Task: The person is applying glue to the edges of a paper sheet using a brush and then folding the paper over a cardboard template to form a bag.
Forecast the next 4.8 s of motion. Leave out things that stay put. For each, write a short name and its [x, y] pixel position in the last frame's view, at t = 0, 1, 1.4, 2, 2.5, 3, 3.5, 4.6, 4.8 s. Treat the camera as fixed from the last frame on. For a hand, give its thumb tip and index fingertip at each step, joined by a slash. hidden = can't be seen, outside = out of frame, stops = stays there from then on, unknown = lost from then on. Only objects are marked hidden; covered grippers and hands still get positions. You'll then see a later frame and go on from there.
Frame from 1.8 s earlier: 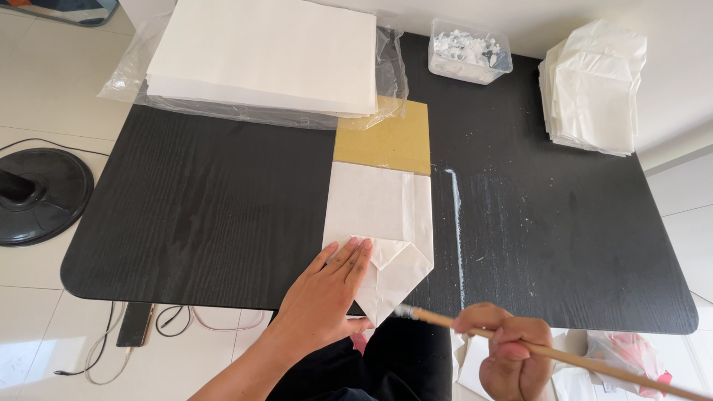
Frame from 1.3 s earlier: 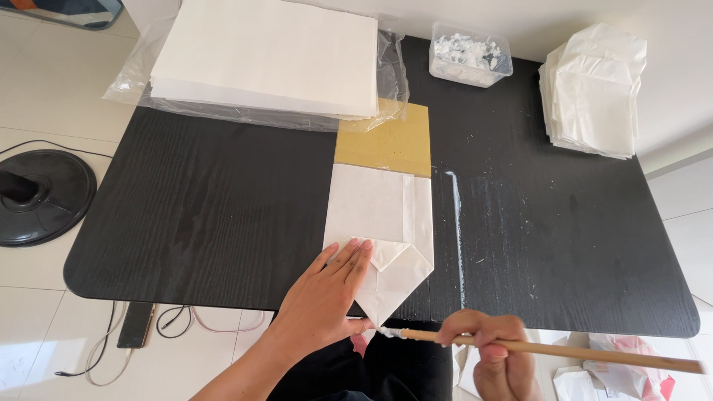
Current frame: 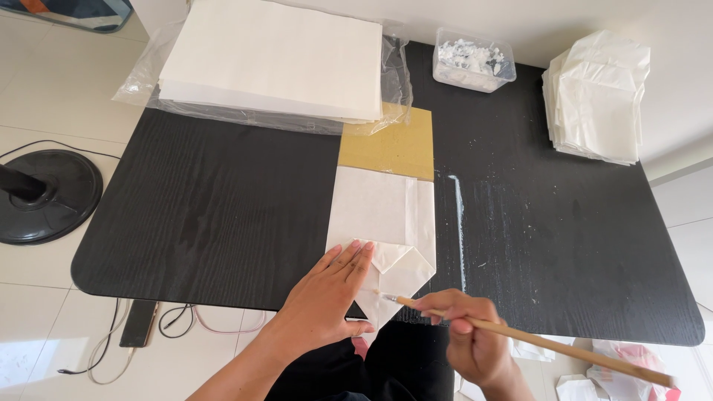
wooden glue brush: [524, 336] [503, 330] [529, 331] [517, 339] [490, 329] [484, 327] [536, 352] [526, 352] [544, 367]
left hand: [372, 331]/[373, 247] [364, 323]/[354, 247] stops
right hand: [460, 323]/[451, 317] [454, 332]/[441, 331] [440, 325]/[441, 315] [427, 331]/[431, 322] [412, 321]/[417, 318] [405, 318]/[411, 313] [443, 333]/[446, 327] [442, 342]/[427, 352] [485, 350]/[481, 341]

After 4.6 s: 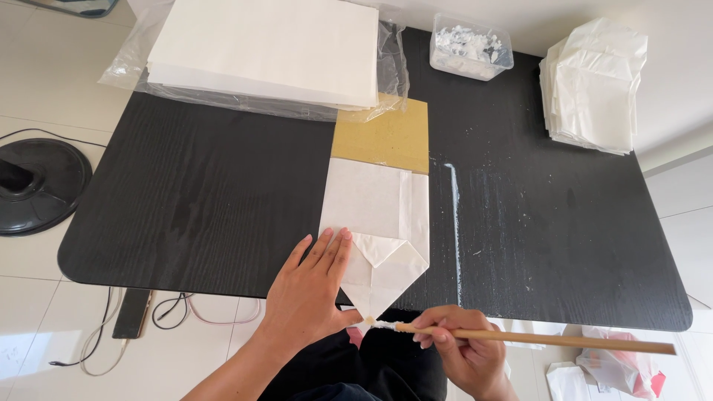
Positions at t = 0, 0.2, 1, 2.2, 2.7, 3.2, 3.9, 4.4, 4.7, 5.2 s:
wooden glue brush: [521, 338] [539, 352] [482, 350] [480, 345] [535, 326] [486, 285] [460, 348] [479, 360] [494, 340] [497, 352]
right hand: [438, 329]/[422, 339] [481, 336]/[476, 328] [445, 337]/[455, 329] [424, 323]/[429, 316] [460, 313]/[460, 310] [409, 271]/[418, 283] [440, 327]/[445, 342] [469, 353]/[458, 345] [421, 314]/[417, 309] [476, 345]/[470, 330]

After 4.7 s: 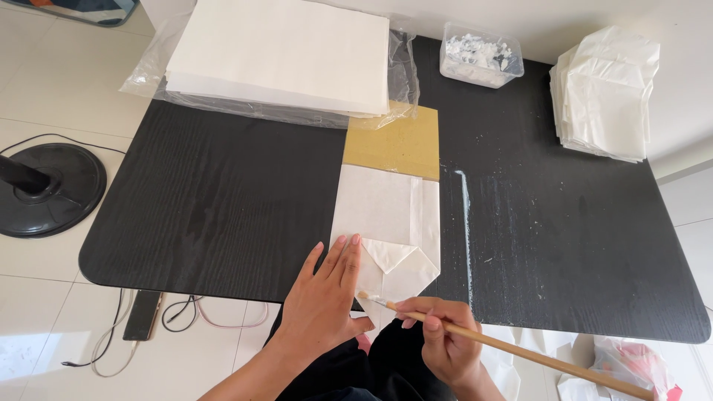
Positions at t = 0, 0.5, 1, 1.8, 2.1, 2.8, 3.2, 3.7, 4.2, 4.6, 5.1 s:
wooden glue brush: [507, 348] [510, 360] [491, 364] [506, 364] [449, 368] [449, 364] [537, 315] [492, 298] [568, 329] [502, 296] [553, 309]
right hand: [433, 320]/[429, 316] [489, 353]/[482, 337] [470, 363]/[462, 345] [496, 364]/[489, 352] [427, 377]/[430, 354] [426, 375]/[425, 349] [443, 296]/[456, 288] [413, 289]/[424, 293] [474, 304]/[482, 310] [415, 290]/[422, 294] [460, 298]/[472, 300]

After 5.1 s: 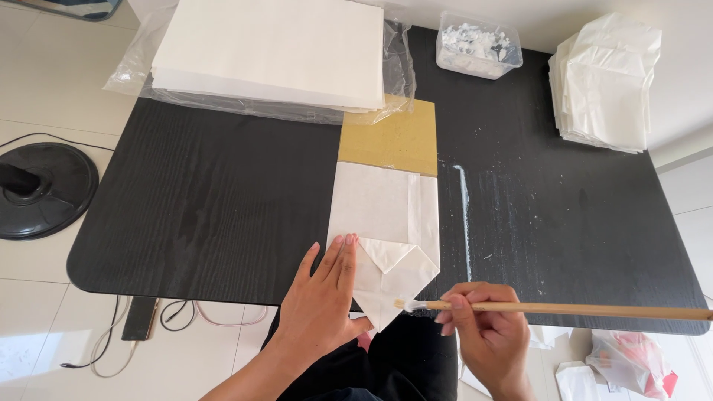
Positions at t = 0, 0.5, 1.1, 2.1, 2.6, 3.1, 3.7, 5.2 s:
wooden glue brush: [554, 309] [552, 299] [550, 304] [534, 316] [552, 329] [601, 209] [518, 64] [488, 57]
white paper bag: [384, 235] [384, 235] [384, 235] [384, 235] [384, 235] [384, 235] [384, 235] [379, 254]
yellow cardboard template: [388, 146] [388, 146] [388, 146] [388, 146] [388, 146] [388, 146] [388, 146] [391, 165]
left hand: [377, 319]/[354, 241] [374, 318]/[354, 241] [372, 320]/[352, 241] [384, 320]/[353, 242] [378, 321]/[355, 242] [356, 301]/[362, 235] [368, 258]/[368, 225] [372, 331]/[391, 287]
right hand: [459, 298]/[471, 300] [449, 299]/[460, 302] [450, 301]/[463, 306] [444, 312]/[457, 319] [464, 320]/[475, 327] [518, 189]/[530, 178] [492, 49]/[492, 46] [398, 128]/[420, 116]

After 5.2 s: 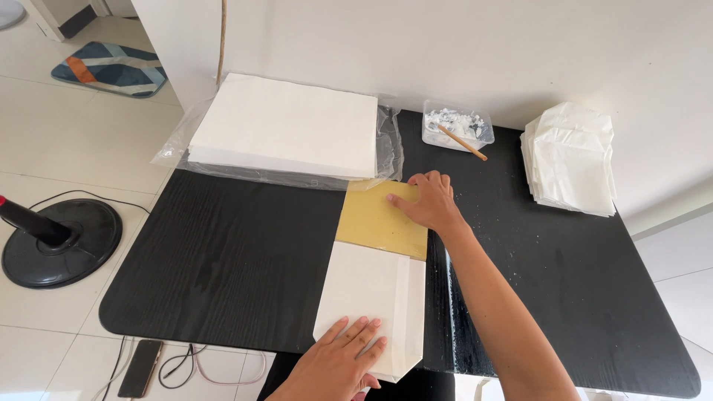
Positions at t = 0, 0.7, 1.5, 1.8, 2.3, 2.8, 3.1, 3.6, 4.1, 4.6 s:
white paper bag: [372, 310] [372, 314] [340, 346] [318, 334] [335, 321] [365, 316] [345, 309] [279, 319] [388, 286] [556, 197]
yellow cardboard template: [383, 228] [388, 236] [362, 281] [360, 284] [423, 308] [457, 311] [465, 294] [393, 274] [379, 225] [379, 225]
left hand: [365, 386]/[383, 342] [366, 376]/[385, 346] [305, 363]/[306, 371] [339, 374]/[341, 357] [346, 347]/[345, 348] [365, 326]/[359, 350] [302, 321]/[291, 346] [203, 317]/[200, 339] [339, 265]/[323, 282] [403, 262]/[394, 270]
right hand: [389, 197]/[409, 186] [420, 199]/[431, 184] [369, 275]/[386, 242] [367, 253]/[401, 226] [490, 275]/[499, 309] [529, 293]/[529, 325] [557, 271]/[547, 299] [387, 206]/[403, 218] [448, 229]/[422, 216] [617, 189]/[631, 185]

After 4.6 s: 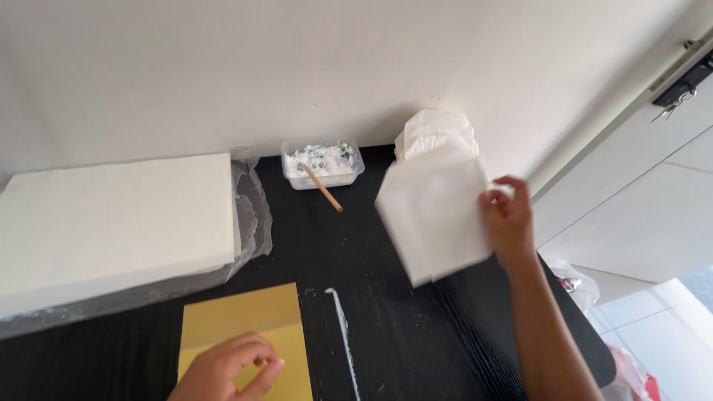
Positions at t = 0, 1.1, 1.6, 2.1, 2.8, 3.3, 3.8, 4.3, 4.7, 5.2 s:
white paper bag: [437, 214] [446, 172] [448, 182] stops
yellow cardboard template: [245, 340] [245, 340] outside outside [246, 366] [244, 363] [244, 363] [239, 361] [236, 377] [252, 372]
flat white paper sheet: [117, 226] [117, 226] [117, 226] [117, 226] [117, 226] [107, 224] [43, 318] outside outside outside
left hand: [281, 365]/[276, 375] [289, 367]/[285, 359] outside outside [223, 371]/[194, 320] [169, 276]/[164, 264] [85, 351]/[58, 385] outside outside outside
right hand: [485, 193]/[495, 185] [437, 146]/[471, 148] outside/[310, 386] outside/[300, 392] outside outside outside outside outside outside

